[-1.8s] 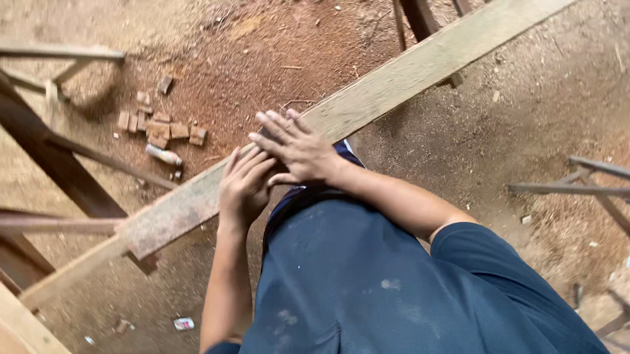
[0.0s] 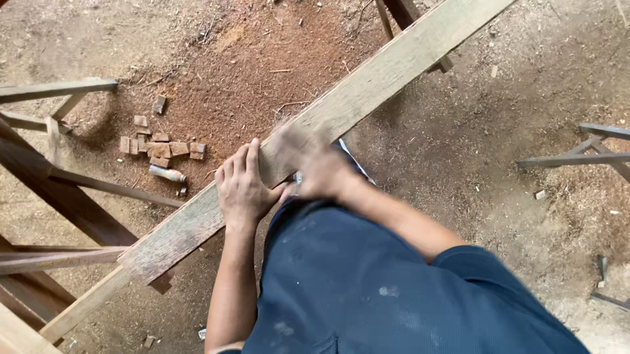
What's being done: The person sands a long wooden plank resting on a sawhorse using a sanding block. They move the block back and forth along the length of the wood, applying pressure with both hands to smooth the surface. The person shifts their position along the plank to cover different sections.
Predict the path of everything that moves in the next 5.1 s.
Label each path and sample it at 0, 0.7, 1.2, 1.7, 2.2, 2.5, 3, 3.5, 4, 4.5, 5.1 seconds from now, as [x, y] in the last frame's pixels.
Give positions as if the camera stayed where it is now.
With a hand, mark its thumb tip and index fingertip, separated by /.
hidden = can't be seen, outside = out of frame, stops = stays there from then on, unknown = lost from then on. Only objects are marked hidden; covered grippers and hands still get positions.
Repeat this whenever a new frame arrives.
folded brown sandpaper: [293, 148] [388, 89] [392, 105] [412, 72] [466, 44] [389, 82] [433, 52] [480, 31] [465, 33] [439, 59] [403, 71]
left hand: [290, 186]/[254, 141] [306, 182]/[269, 130] [337, 164]/[325, 109] [355, 147]/[332, 97] [366, 137]/[346, 78] [366, 132]/[350, 74] [370, 132]/[353, 74] [371, 134]/[353, 78] [370, 133]/[354, 74] [371, 134]/[351, 76] [364, 135]/[346, 81]
right hand: [300, 165]/[295, 118] [372, 129]/[384, 86] [404, 114]/[394, 97] [422, 90]/[417, 74] [443, 66]/[444, 35] [414, 87]/[408, 57] [448, 44]/[443, 21] [498, 25]/[497, 17] [447, 43]/[450, 45] [415, 78]/[413, 83] [417, 76]/[408, 83]

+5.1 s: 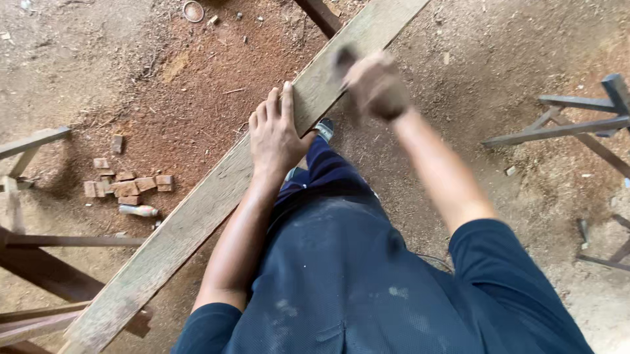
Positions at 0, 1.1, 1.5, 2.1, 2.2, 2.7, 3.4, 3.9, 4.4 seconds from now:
folded brown sandpaper: [345, 63] [346, 67] [365, 67] [321, 111] [352, 85] [371, 46] [417, 11] outside [374, 26]
left hand: [316, 134]/[285, 82] [320, 137]/[288, 83] [323, 135]/[290, 78] [324, 135]/[290, 77] [324, 136]/[291, 78] [324, 135]/[294, 78] [332, 139]/[298, 79] [372, 103]/[330, 48] [380, 87]/[339, 39]
right hand: [361, 66]/[353, 75] [350, 74]/[356, 77] [363, 71]/[363, 70] [347, 102]/[336, 108] [352, 99]/[345, 102] [369, 62]/[364, 62] [395, 42]/[386, 53] [412, 5]/[401, 17] [390, 39]/[384, 43]

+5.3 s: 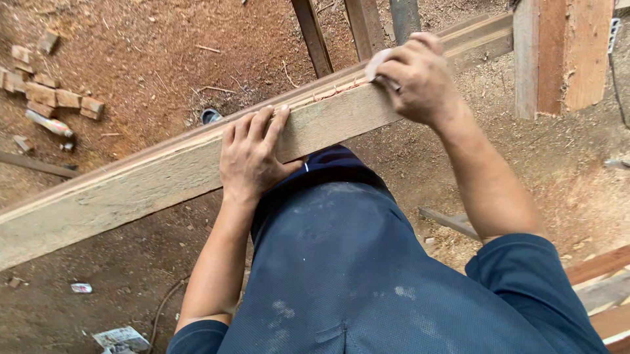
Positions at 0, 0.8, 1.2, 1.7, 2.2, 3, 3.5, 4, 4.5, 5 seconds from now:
folded brown sandpaper: [382, 68] [389, 52] [280, 93] [247, 125] [224, 124] [199, 150] [223, 138] [193, 148] [185, 154] [145, 165]
left hand: [300, 166]/[285, 107] [301, 155]/[243, 99] [241, 150]/[202, 133] [235, 141]/[218, 131] [240, 151]/[240, 150] [118, 192]/[118, 185] [108, 196]/[111, 185] [109, 200]/[114, 185] [102, 213]/[92, 199] [80, 233]/[70, 225]
right hand: [382, 74]/[381, 77] [394, 49]/[387, 38] [297, 94]/[274, 58] [249, 115]/[230, 90] [231, 125]/[224, 118] [207, 159]/[205, 146] [232, 144]/[229, 131] [205, 152]/[193, 143] [199, 148]/[188, 144] [160, 169]/[155, 162]

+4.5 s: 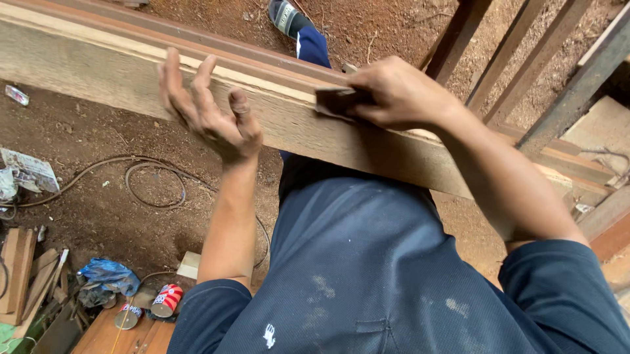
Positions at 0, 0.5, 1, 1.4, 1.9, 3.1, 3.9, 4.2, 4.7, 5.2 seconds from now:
folded brown sandpaper: [338, 102] [293, 78] [242, 63] [248, 51] [245, 60] [308, 78] [258, 67] [289, 70] [276, 69] [332, 90]
left hand: [233, 94]/[212, 63] [196, 96]/[174, 71] [190, 100]/[164, 69] [162, 106]/[102, 111] [182, 86]/[120, 88] [132, 69]/[61, 78] [171, 44]/[180, 56] [176, 39]/[180, 48] [182, 36]/[182, 43] [179, 35]/[180, 41]
right hand: [357, 109]/[352, 97] [304, 95]/[305, 84] [259, 76]/[260, 65] [260, 62]/[265, 49] [259, 72]/[266, 57] [315, 92]/[321, 83] [263, 81]/[276, 71] [300, 86]/[309, 76] [290, 78]/[299, 72] [337, 100]/[346, 92]

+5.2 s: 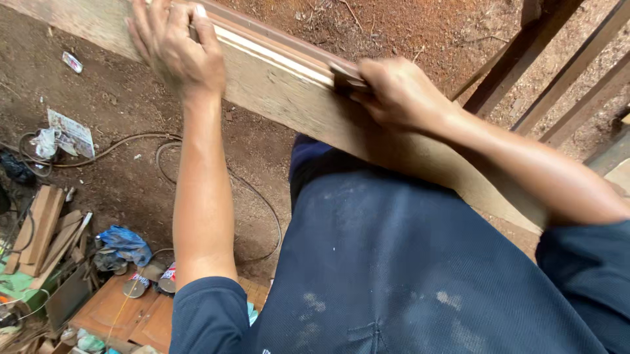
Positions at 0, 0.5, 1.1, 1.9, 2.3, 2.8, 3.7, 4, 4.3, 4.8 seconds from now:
folded brown sandpaper: [348, 80] [427, 115] [410, 111] [451, 153] [438, 119] [440, 126] [443, 133] [415, 115] [482, 150] [414, 106]
left hand: [195, 7]/[199, 13] [194, 5]/[197, 15] [268, 24]/[253, 1] [427, 174]/[412, 126] [430, 169]/[421, 107] [441, 168]/[428, 95] [431, 170]/[411, 95] [423, 169]/[411, 91] [417, 169]/[414, 92] [421, 165]/[420, 88]
right hand: [351, 91]/[363, 83] [426, 127]/[416, 109] [410, 122]/[415, 117] [472, 151]/[471, 139] [454, 130]/[455, 120] [458, 141]/[452, 128] [460, 147]/[458, 136] [431, 135]/[430, 124] [488, 166]/[487, 159] [430, 129]/[425, 117]

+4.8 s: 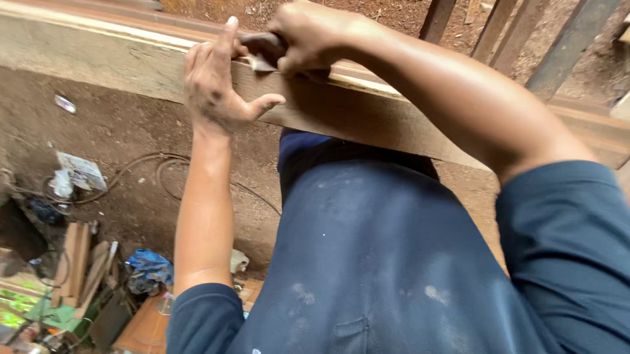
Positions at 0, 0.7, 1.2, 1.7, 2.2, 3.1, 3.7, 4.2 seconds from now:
folded brown sandpaper: [264, 50] [423, 73] [465, 116] [596, 138] [563, 138] [333, 118] [400, 87] [315, 67]
left hand: [278, 105]/[226, 26] [284, 97]/[242, 23] [391, 159]/[405, 75] [394, 154]/[398, 68] [359, 138]/[367, 66] [300, 125]/[325, 57] [247, 79]/outside outside
right hand: [290, 69]/[286, 58] [435, 78]/[420, 71] [473, 120]/[456, 102] [589, 127]/[579, 126] [523, 135]/[535, 111] [364, 127]/[372, 104] [405, 104]/[391, 85] [344, 90]/[329, 62]

